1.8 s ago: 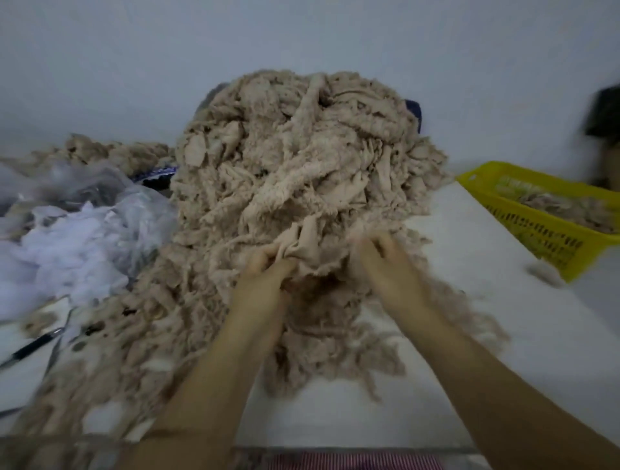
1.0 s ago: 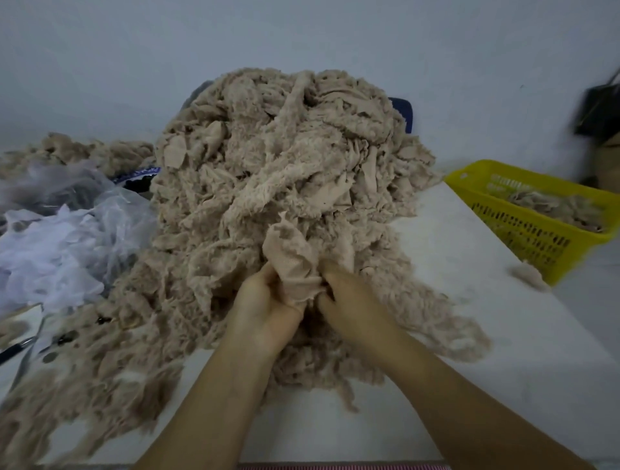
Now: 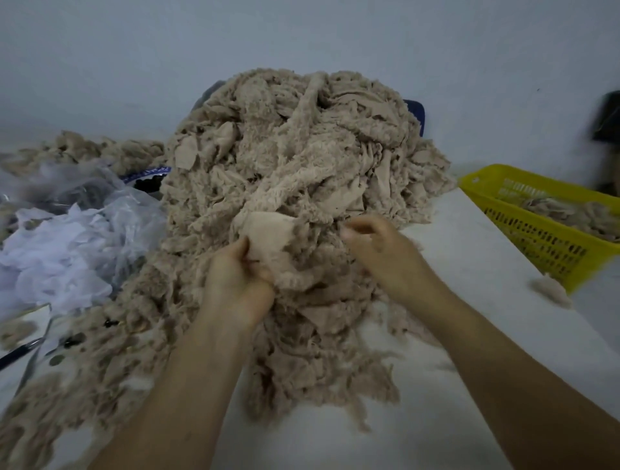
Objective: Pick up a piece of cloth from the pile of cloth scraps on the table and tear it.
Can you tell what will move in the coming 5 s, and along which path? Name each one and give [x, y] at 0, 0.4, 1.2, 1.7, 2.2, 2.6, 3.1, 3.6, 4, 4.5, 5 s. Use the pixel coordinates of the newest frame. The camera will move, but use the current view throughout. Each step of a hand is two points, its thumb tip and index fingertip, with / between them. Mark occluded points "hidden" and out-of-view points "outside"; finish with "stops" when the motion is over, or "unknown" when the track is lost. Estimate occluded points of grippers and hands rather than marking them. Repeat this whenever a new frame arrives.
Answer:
beige cloth scrap: [276, 247] [308, 239] [343, 248] [372, 238] [365, 260] [366, 265] [344, 271] [303, 254] [339, 264] [342, 263] [333, 270]
left hand: [252, 238]/[277, 228] [271, 215]/[285, 209] [260, 242]/[259, 273] [338, 233]/[358, 258] [334, 228]/[339, 235] [289, 252]/[295, 264] [329, 228]/[346, 238] [271, 224]/[298, 221] [339, 289]/[358, 270] [341, 246]/[351, 246] [309, 239]/[332, 259]
right hand: [340, 227]/[339, 224] [332, 233]/[327, 271] [447, 193]/[421, 196] [375, 207]/[359, 211] [364, 234]/[342, 241] [417, 222]/[387, 226] [338, 269]/[334, 284] [422, 229]/[416, 281] [356, 221]/[338, 242] [362, 226]/[342, 247] [363, 230]/[372, 275]

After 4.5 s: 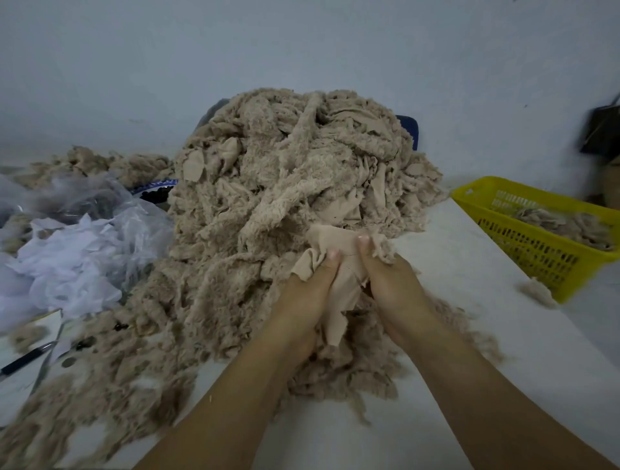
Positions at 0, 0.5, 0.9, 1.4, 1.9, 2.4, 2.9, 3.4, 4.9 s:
beige cloth scrap: [341, 266] [333, 273] [318, 262] [302, 278] [325, 264] [351, 279] [309, 278] [283, 258] [378, 283]
left hand: [340, 250]/[349, 251] [310, 243]/[332, 262] [262, 232]/[293, 231] [314, 241]/[328, 227] [338, 270]/[353, 268] [340, 288]/[354, 311] [299, 236]/[326, 240] [220, 196]/[237, 186] [358, 276]/[355, 289]
right hand: [359, 231]/[341, 251] [360, 236]/[369, 278] [408, 246]/[401, 258] [367, 236]/[368, 250] [319, 252]/[324, 268] [378, 237]/[372, 249] [365, 246]/[365, 252] [336, 291]/[332, 286] [410, 273]/[426, 295]

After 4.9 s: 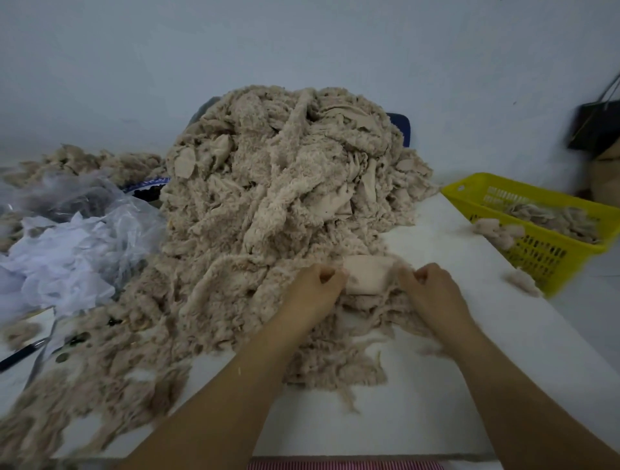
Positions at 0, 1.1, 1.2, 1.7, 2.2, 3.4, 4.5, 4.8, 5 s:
beige cloth scrap: [368, 274] [323, 259] [273, 237] [328, 248] [314, 258] hidden hidden hidden hidden
ragged beige cloth scrap: hidden hidden hidden hidden hidden [322, 259] [357, 269] [347, 270] [340, 281]
left hand: [348, 267]/[345, 281] [300, 234]/[313, 234] [262, 232]/[269, 229] [329, 238]/[350, 253] [304, 222]/[327, 226] [345, 272]/[354, 283] [299, 239]/[303, 254] [332, 232]/[357, 266] [321, 243]/[325, 241]
right hand: [399, 264]/[414, 285] [342, 252]/[349, 280] [361, 249]/[373, 279] [318, 255]/[320, 284] [325, 281]/[327, 303] [333, 243]/[322, 266] [378, 238]/[364, 238] [350, 253]/[343, 259] [350, 267]/[349, 282]

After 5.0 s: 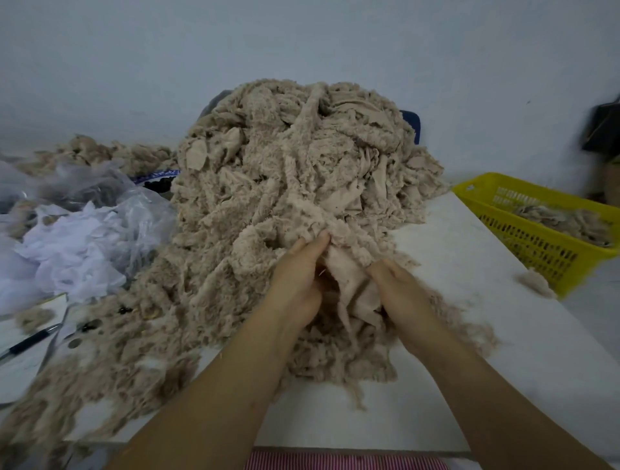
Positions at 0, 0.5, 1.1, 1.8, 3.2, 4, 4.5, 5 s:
ragged beige cloth scrap: [351, 276] [347, 268] [326, 267] [341, 272] [360, 256] [379, 236] [337, 244] [339, 244]
left hand: [333, 238]/[336, 235] [324, 233]/[339, 246] [303, 231]/[327, 231] [332, 235]/[343, 238] [313, 229]/[329, 228] [322, 233]/[349, 240] [325, 253]/[314, 225] [324, 240]/[334, 237]
right hand: [361, 262]/[360, 277] [367, 243]/[369, 256] [378, 240]/[356, 256] [355, 241]/[352, 261] [370, 232]/[352, 236] [380, 220]/[375, 225] [391, 226]/[379, 229] [357, 254]/[351, 234]

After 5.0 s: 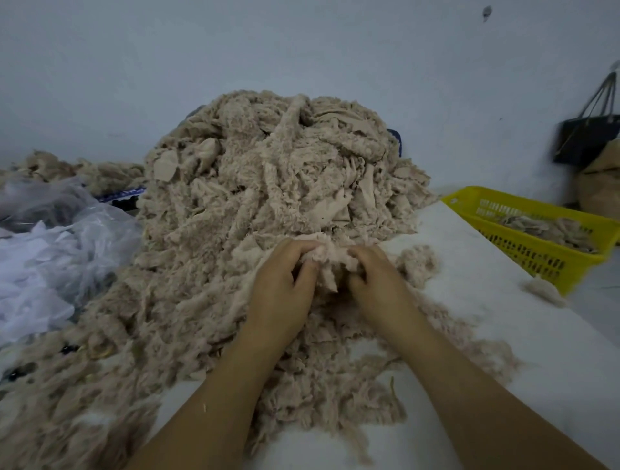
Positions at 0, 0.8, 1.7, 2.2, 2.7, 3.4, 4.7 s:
ragged beige cloth scrap: [327, 257] [323, 257] [252, 252] [293, 243] [319, 253] hidden hidden
fuzzy beige cloth scrap: hidden hidden hidden hidden hidden [327, 265] [316, 253]
left hand: [310, 252]/[321, 248] [245, 257]/[263, 242] [220, 249]/[230, 231] [277, 236]/[317, 247] [230, 231]/[275, 227] [321, 280]/[325, 273] [344, 261]/[343, 251]
right hand: [349, 268]/[340, 245] [399, 247]/[385, 241] [429, 253]/[407, 248] [313, 273]/[312, 233] [361, 241]/[366, 259] [349, 246]/[343, 255] [366, 237]/[351, 226]

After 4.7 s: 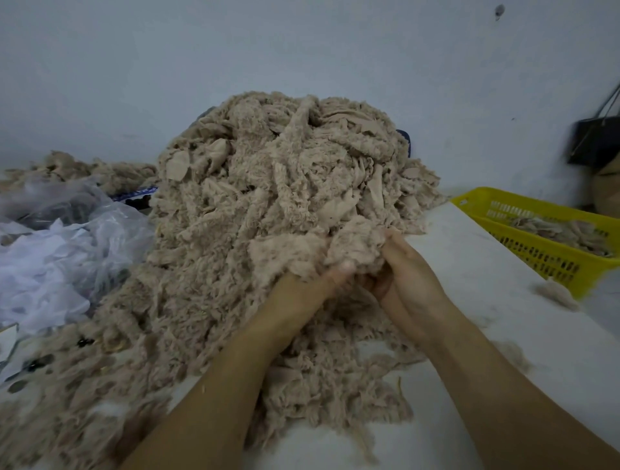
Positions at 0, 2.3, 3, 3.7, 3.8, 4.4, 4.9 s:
fuzzy beige cloth scrap: [325, 252] [243, 264] [301, 250] [286, 262] [289, 270] [319, 269] [359, 250]
small beige cloth piece: hidden hidden [328, 232] [525, 232] [529, 261] hidden hidden
left hand: [353, 260]/[352, 250] [252, 266]/[251, 266] [320, 239]/[331, 251] [329, 251]/[341, 231] [334, 278]/[349, 258] [283, 231]/[305, 234] [343, 275]/[334, 288]
right hand: [374, 237]/[360, 226] [409, 236]/[412, 266] [342, 244]/[345, 255] [423, 218]/[395, 225] [340, 243]/[333, 253] [335, 253]/[349, 274] [403, 228]/[383, 223]

